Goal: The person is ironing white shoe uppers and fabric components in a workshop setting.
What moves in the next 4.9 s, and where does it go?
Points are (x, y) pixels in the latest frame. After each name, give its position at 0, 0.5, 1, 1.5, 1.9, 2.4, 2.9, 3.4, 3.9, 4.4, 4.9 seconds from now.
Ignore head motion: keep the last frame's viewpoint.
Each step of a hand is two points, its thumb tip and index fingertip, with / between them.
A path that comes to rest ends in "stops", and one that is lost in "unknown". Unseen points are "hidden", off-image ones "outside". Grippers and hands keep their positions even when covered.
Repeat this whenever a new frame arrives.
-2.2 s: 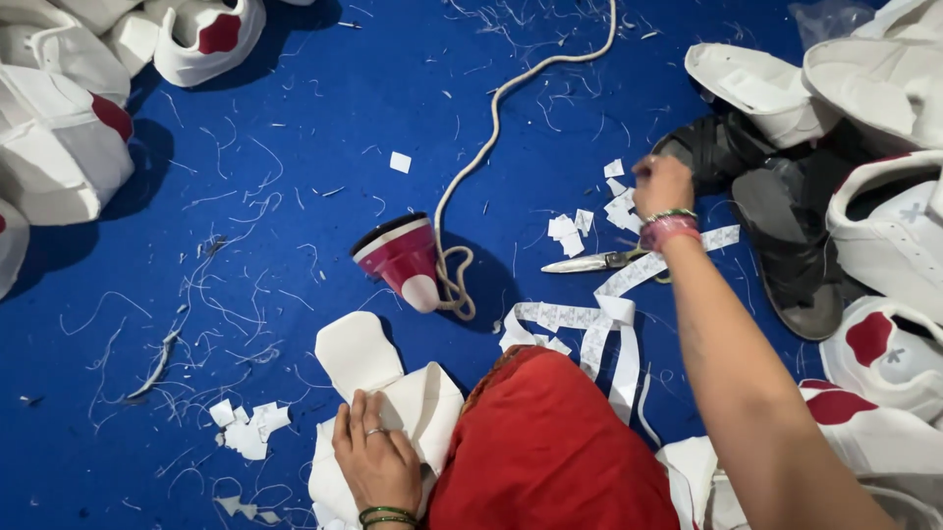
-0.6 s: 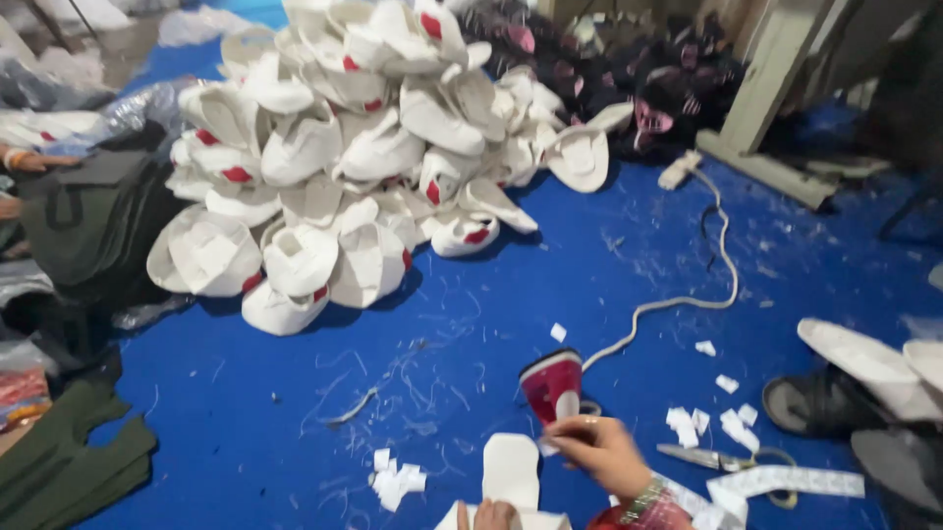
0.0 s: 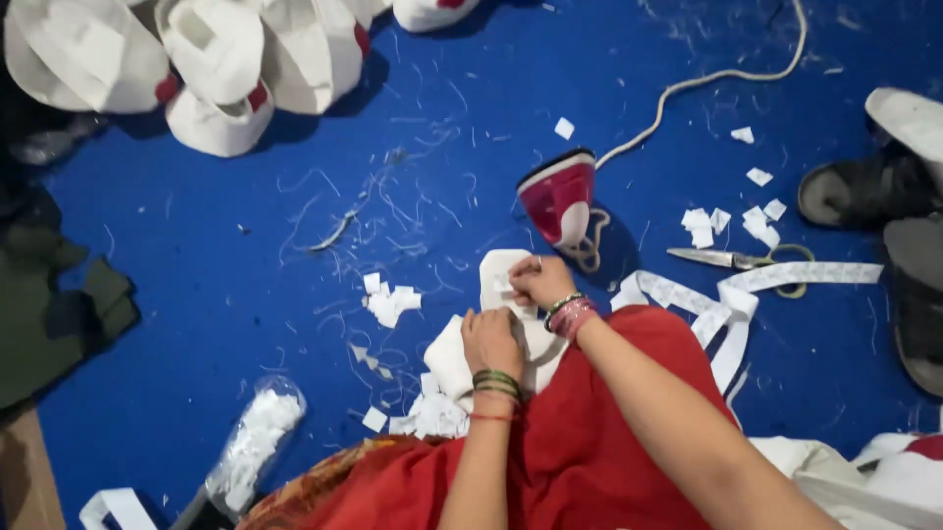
pink and white electric iron: (560, 199) (560, 199) (560, 199) (552, 197) (555, 248) (554, 264) (560, 256) (536, 268) (514, 178) (562, 197) (562, 197)
white shoe upper: (498, 333) (493, 344) (496, 347) (505, 348) (500, 349) (504, 353) (505, 350) (505, 352) (514, 351) (507, 344) (506, 343)
left hand: (511, 324)/(512, 322) (512, 314)/(501, 286) (517, 317)/(507, 283) (519, 314)/(508, 282) (532, 315)/(511, 286) (566, 348)/(526, 312) (569, 345)/(528, 313) (570, 356)/(526, 314) (572, 333)/(508, 282) (560, 339)/(511, 298) (561, 337)/(511, 299)
right hand: (512, 281)/(513, 279) (518, 274)/(520, 272) (525, 286)/(532, 284) (551, 230)/(574, 208) (514, 284)/(529, 255) (495, 277)/(527, 252) (517, 285)/(538, 254) (497, 291)/(515, 255) (502, 201)/(534, 179) (565, 223)/(589, 203) (564, 225)/(588, 200)

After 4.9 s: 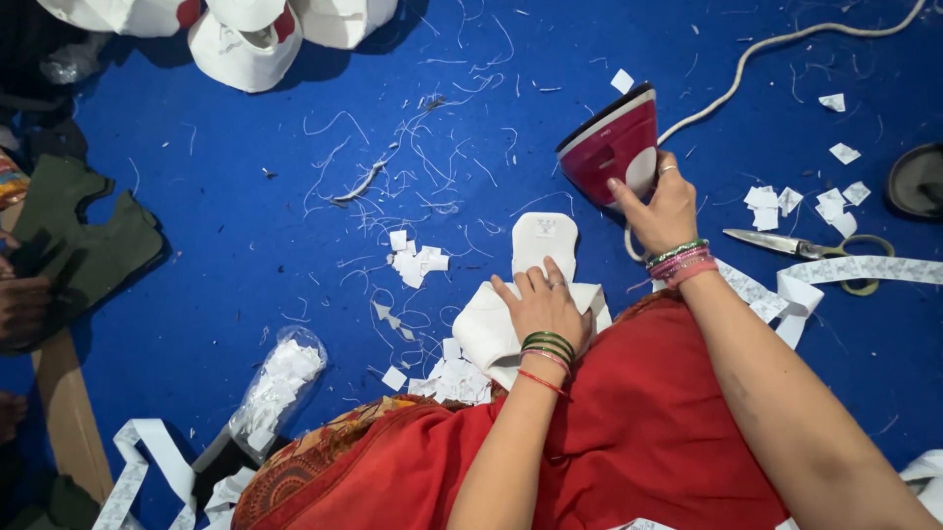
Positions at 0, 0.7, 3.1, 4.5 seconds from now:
pink and white electric iron: (613, 149) (600, 214) (600, 161) (600, 161)
white shoe upper: hidden hidden outside (530, 306)
left hand: (591, 303)/(541, 258) (594, 305)/(547, 258) (499, 300)/(502, 266) (514, 269)/(498, 280)
right hand: (612, 181)/(643, 154) (547, 240)/(569, 211) outside (552, 358)/(522, 335)

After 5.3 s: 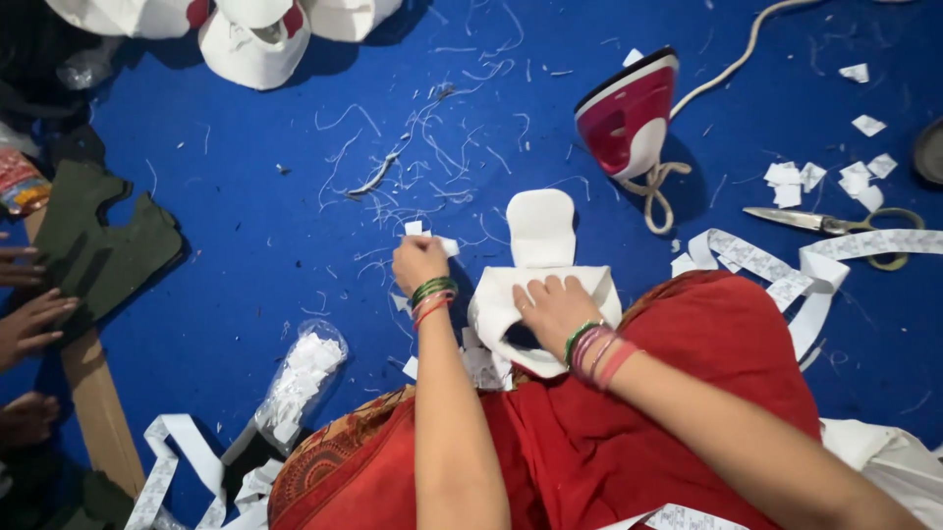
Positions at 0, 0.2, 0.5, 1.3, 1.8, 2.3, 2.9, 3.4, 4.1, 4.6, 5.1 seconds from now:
pink and white electric iron: (629, 118) (629, 118) (629, 118) (629, 118) (629, 118) (627, 120) (596, 194) (578, 198) (584, 162) (573, 187) (565, 103)
small white label: hidden (402, 240) (443, 230) (537, 207) (537, 214) (540, 210) hidden hidden hidden hidden (544, 200)
left hand: (433, 242)/(426, 243) (405, 244)/(404, 238) (435, 235)/(437, 226) (533, 213)/(543, 203) (527, 253)/(530, 220) (527, 248)/(529, 214) (542, 236)/(535, 216) (591, 268)/(558, 251) (597, 270)/(560, 244) (584, 265)/(547, 236) (583, 246)/(535, 206)
right hand: (538, 310)/(519, 285) (526, 315)/(520, 296) (533, 314)/(544, 248) (538, 324)/(552, 230) (554, 310)/(548, 220) (615, 155)/(655, 132) (540, 210)/(571, 184) (526, 214)/(551, 181) (528, 189)/(558, 159) (528, 194)/(557, 168) (551, 105)/(596, 84)

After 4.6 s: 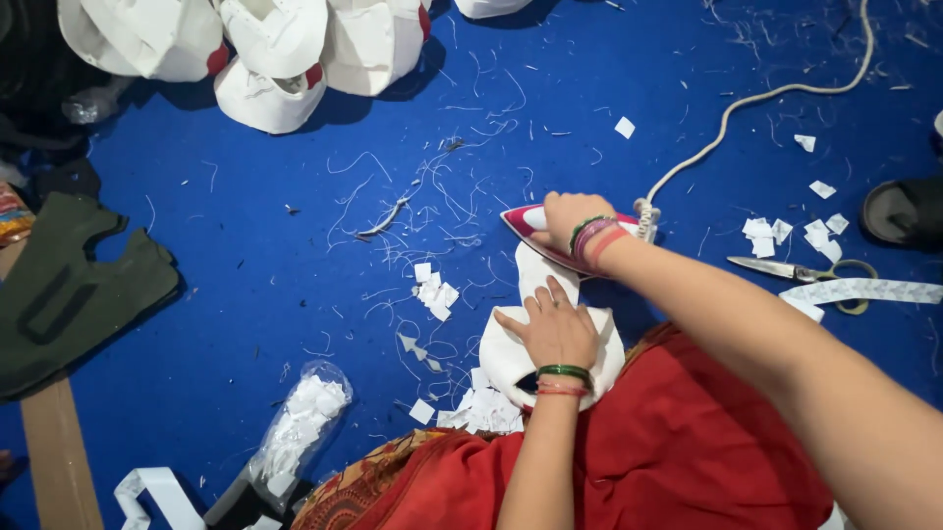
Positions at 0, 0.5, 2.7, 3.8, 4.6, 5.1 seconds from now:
pink and white electric iron: (575, 233) (571, 159) (590, 191) stops
white shoe upper: hidden hidden outside (523, 402) (523, 349) (529, 346)
left hand: (584, 306)/(547, 278) (582, 288)/(536, 249) (553, 418)/(575, 391) (529, 394)/(519, 385) (519, 329)/(529, 305) (527, 331)/(544, 300)
right hand: (531, 238)/(557, 216) (556, 159)/(595, 145) outside (574, 349)/(561, 307) (744, 270)/(735, 262) (827, 247)/(820, 226)

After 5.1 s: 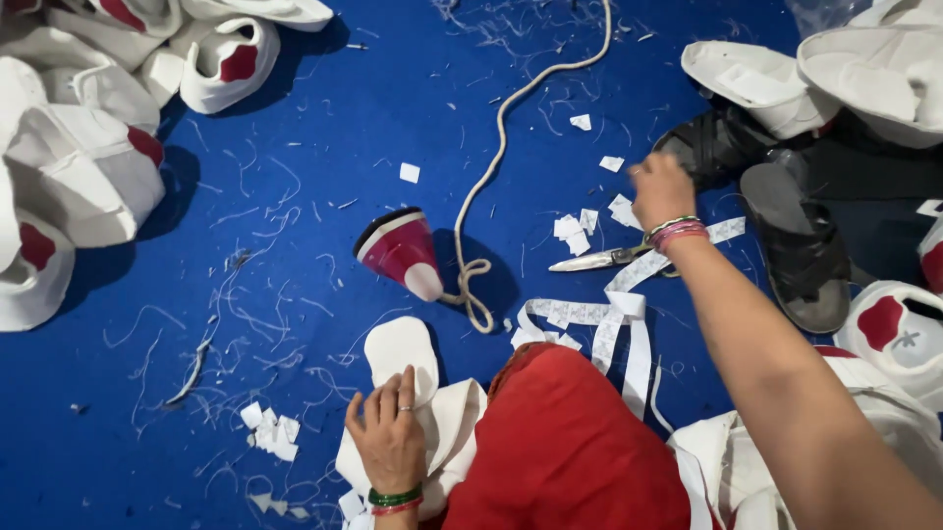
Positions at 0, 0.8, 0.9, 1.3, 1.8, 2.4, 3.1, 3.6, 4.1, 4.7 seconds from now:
pink and white electric iron: (401, 253) (401, 253) (401, 253) (401, 253) (401, 253) (401, 292) (421, 317) (420, 308) (399, 314) (375, 224)
white shoe upper: (410, 421) (401, 421) (400, 416) (399, 419) (410, 413) (413, 412) (418, 414) (421, 407) stops
small white label: (635, 175) (387, 341) (391, 333) (385, 347) (377, 350) (375, 352) hidden hidden hidden hidden
left hand: (403, 405)/(406, 367) (426, 388)/(415, 382) (423, 386)/(414, 381) (415, 366)/(381, 345) (414, 369)/(384, 347) (414, 368)/(385, 345) (424, 378)/(396, 358) (426, 373)/(400, 356) (426, 370)/(402, 358) (463, 393)/(427, 353)
right hand: (646, 189)/(632, 173) (397, 330)/(394, 323) (401, 321)/(400, 313) (401, 327)/(407, 319) (432, 319)/(449, 296) (376, 326)/(399, 288) (382, 346)/(409, 313) (396, 340)/(409, 302) (371, 341)/(386, 299) (391, 246)/(421, 202)

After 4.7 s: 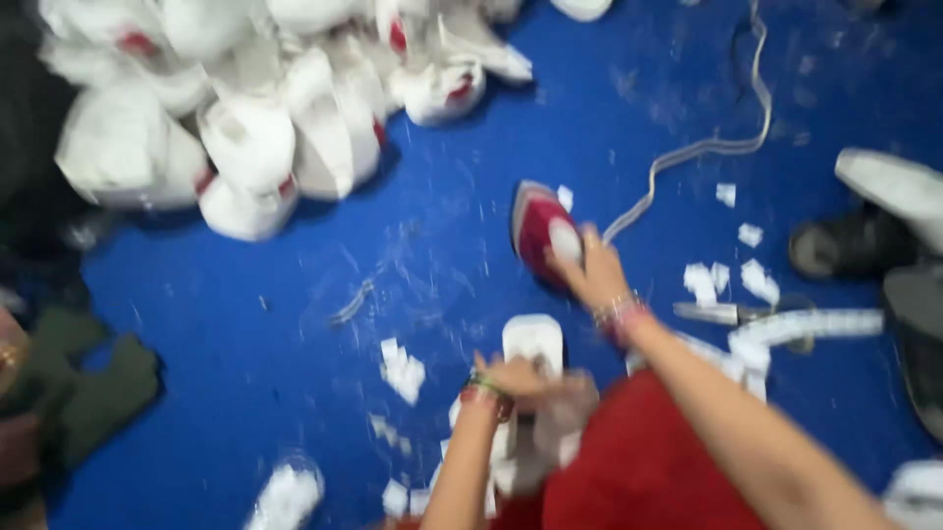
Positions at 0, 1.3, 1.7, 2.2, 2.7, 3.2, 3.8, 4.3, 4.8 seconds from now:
pink and white electric iron: (547, 236) (578, 283) (569, 273) stops
white shoe upper: hidden hidden hidden outside (729, 527) (464, 364) (489, 383) (490, 410) (493, 405)
left hand: (577, 394)/(541, 361) (432, 411)/(435, 391) (435, 425)/(435, 404) (424, 418)/(423, 396) (543, 403)/(540, 364) (428, 403)/(421, 366) (503, 419)/(483, 396) (480, 384)/(458, 384) (482, 390)/(482, 366)
right hand: (549, 258)/(579, 233) (592, 311)/(625, 283) (805, 380)/(843, 363) outside unknown

